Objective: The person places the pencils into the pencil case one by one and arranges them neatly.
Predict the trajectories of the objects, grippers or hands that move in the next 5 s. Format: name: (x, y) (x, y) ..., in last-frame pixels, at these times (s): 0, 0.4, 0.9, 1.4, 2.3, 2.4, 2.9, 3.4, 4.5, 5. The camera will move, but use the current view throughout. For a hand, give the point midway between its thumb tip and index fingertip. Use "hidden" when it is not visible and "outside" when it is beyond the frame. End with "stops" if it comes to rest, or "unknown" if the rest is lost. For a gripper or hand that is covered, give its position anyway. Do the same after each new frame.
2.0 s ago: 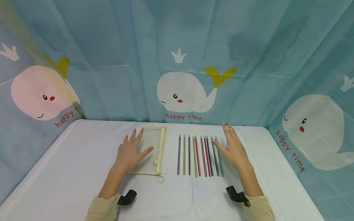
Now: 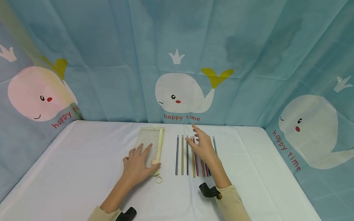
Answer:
right hand: (186, 132) (180, 135) (174, 140) (171, 143) (169, 147) (168, 147) (168, 147) (169, 148) (169, 146) (170, 146)

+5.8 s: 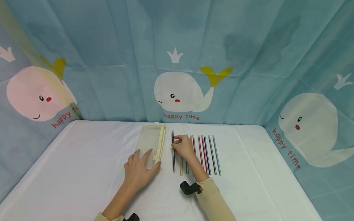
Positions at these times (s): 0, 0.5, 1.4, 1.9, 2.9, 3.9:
dark blue striped pencil: (173, 150) (170, 151) (165, 149) (163, 150) (162, 151) (139, 148)
right hand: (168, 142) (165, 143) (161, 140) (159, 140) (157, 139) (170, 137)

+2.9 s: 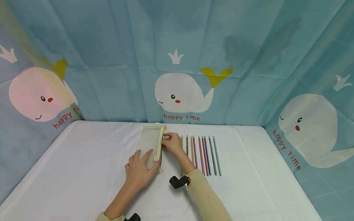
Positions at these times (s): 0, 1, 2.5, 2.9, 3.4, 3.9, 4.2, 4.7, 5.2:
dark blue striped pencil: (162, 151) (139, 148) stops
yellow striped pencil: (182, 156) (182, 156) (179, 156) (177, 156) (177, 155) (177, 154) (176, 153) (175, 152) (172, 153)
right hand: (158, 139) (170, 137) (172, 147) (171, 148) (172, 147) (173, 145) (172, 143) (170, 142) (167, 142)

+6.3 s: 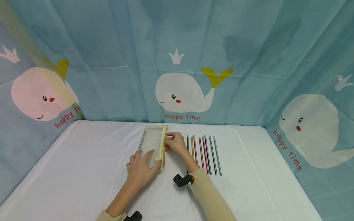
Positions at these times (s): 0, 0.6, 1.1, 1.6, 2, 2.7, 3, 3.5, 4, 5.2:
right hand: (161, 139) (158, 139) (158, 140) (163, 140) (172, 139) (181, 139) (182, 141) (182, 141) (180, 144) (177, 148)

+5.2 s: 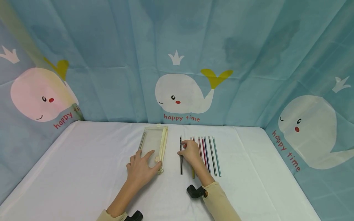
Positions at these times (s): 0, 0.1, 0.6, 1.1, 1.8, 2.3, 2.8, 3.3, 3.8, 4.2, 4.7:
black striped pencil: (181, 155) (181, 155) (182, 154) (183, 154) (184, 152) (184, 151) (183, 151) (180, 151) (178, 152) (176, 152) (173, 153)
right hand: (176, 149) (176, 149) (178, 148) (179, 147) (179, 145) (179, 144) (178, 144) (176, 143) (174, 143) (172, 143) (169, 144)

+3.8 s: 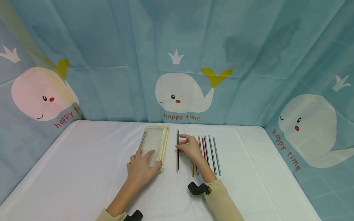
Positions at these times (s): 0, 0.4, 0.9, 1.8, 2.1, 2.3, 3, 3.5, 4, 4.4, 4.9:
black striped pencil: (178, 150) (176, 151) (173, 152) (165, 150) (164, 150) (163, 150) (142, 149) stops
right hand: (174, 142) (172, 143) (169, 144) (161, 141) (160, 141) (159, 141) (158, 142) (166, 140) (178, 138) (185, 139) (187, 141)

